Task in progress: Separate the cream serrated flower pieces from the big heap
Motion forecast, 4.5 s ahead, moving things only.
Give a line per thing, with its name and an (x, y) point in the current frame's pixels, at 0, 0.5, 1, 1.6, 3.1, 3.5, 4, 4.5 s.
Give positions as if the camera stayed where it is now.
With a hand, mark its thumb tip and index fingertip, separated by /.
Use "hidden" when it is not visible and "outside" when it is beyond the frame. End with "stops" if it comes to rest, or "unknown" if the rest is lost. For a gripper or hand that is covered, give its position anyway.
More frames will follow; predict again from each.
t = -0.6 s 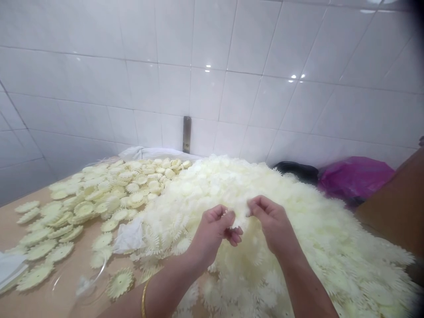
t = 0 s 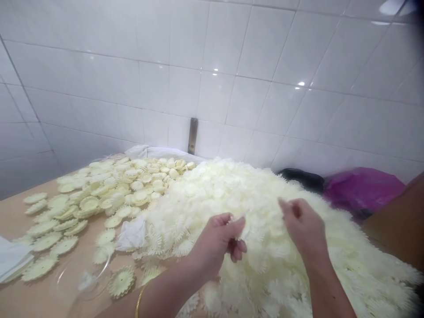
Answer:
stack of cream serrated flower pieces: (238, 231) (239, 224) (238, 223) (244, 243) (230, 234) (230, 232) (234, 235) (240, 231)
left hand: (246, 220)/(236, 229) (239, 213)/(231, 225) (241, 215)/(232, 226) (250, 230)/(238, 245) (243, 220)/(234, 229) (241, 217)/(232, 224) (245, 221)/(239, 230) (247, 225)/(239, 232)
right hand: (280, 199)/(287, 210) (244, 212)/(254, 228) (244, 213)/(251, 227) (286, 197)/(287, 212) (291, 198)/(294, 213) (260, 211)/(270, 223) (251, 213)/(250, 216) (247, 214)/(257, 226)

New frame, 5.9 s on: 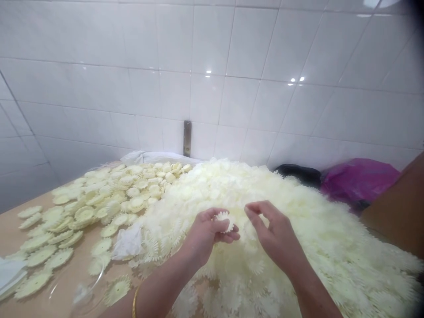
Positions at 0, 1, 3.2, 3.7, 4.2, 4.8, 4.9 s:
stack of cream serrated flower pieces: (225, 222) (229, 223) hidden (236, 229) (223, 230) (238, 229) (238, 229)
left hand: (232, 222)/(229, 214) (242, 226)/(237, 229) unknown
right hand: (248, 210)/(245, 213) (238, 217)/(241, 230) unknown

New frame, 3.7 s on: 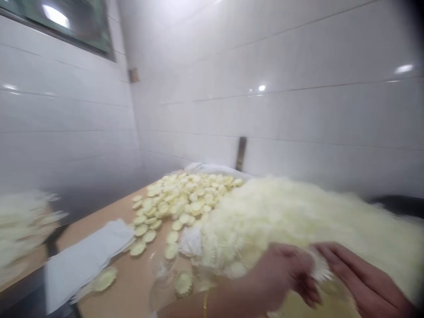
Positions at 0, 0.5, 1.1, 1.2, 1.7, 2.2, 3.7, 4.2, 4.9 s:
stack of cream serrated flower pieces: (319, 265) (296, 260) (320, 266) (320, 267) (313, 268) (310, 274) (328, 270) (317, 263) (306, 253)
left hand: (321, 259)/(313, 277) (309, 247)/(295, 262) (324, 258)/(305, 274) (325, 261)/(303, 276) (330, 268)/(319, 290) (320, 255)/(313, 284) (327, 262)/(321, 278) (318, 252)/(300, 268) (307, 244)/(290, 272)

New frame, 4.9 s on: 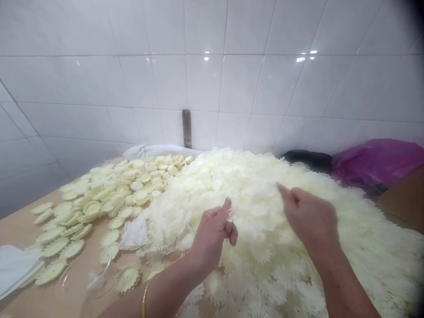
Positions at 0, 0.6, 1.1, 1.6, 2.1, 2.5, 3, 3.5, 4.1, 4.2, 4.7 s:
stack of cream serrated flower pieces: (232, 212) (239, 219) (246, 219) (235, 256) outside outside outside (254, 269) (252, 221) (253, 226) (215, 196)
left hand: (232, 204)/(221, 232) (234, 207)/(226, 232) (243, 210)/(235, 242) (234, 236)/(236, 258) outside outside outside/(274, 316) (258, 266)/(248, 251) (253, 204)/(251, 215) (249, 203)/(248, 215) (224, 188)/(219, 202)
right hand: (278, 189)/(287, 208) (251, 201)/(255, 216) (266, 195)/(264, 206) (271, 242)/(266, 250) outside outside/(269, 314) (373, 314)/outside (277, 244)/(286, 266) (252, 208)/(268, 217) (261, 212)/(269, 221) (294, 191)/(291, 197)

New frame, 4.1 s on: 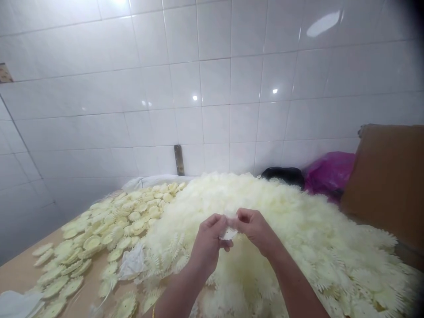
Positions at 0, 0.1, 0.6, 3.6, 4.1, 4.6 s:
stack of cream serrated flower pieces: (229, 231) (229, 235) (202, 215) hidden hidden hidden
small stack of cream serrated flower pieces: hidden hidden hidden (180, 282) (204, 249) (222, 225)
left hand: (228, 217)/(229, 227) (226, 217)/(227, 227) (208, 207)/(205, 220) (175, 295)/(179, 291) unknown
right hand: (226, 220)/(241, 227) (230, 221)/(240, 229) (258, 204)/(259, 209) unknown

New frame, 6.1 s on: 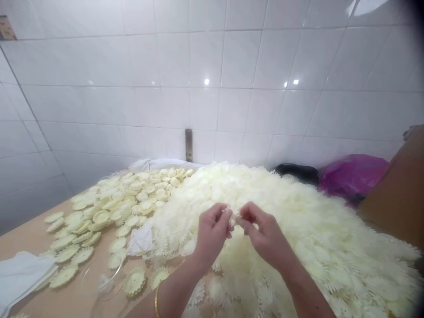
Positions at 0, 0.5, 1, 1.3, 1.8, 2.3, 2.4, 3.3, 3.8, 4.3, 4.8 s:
small stack of cream serrated flower pieces: (233, 216) (242, 217) (243, 206) (229, 218) (235, 223) (236, 225) (236, 226) (232, 215) (246, 214) (236, 219) (231, 222)
left hand: (231, 210)/(234, 215) (240, 217)/(244, 220) (230, 206)/(230, 202) (229, 206)/(238, 211) (244, 220)/(245, 226) (243, 218)/(239, 234) (241, 217)/(237, 235) (229, 206)/(240, 211) (241, 213)/(239, 208) (240, 217)/(238, 230) (232, 211)/(232, 226)
right hand: (241, 217)/(243, 224) (244, 217)/(239, 215) (246, 211)/(240, 210) (237, 221)/(230, 216) (260, 209)/(256, 214) (251, 211)/(247, 219) (250, 212)/(246, 219) (239, 213)/(242, 215) (258, 212)/(253, 219) (242, 212)/(240, 228) (240, 216)/(236, 220)

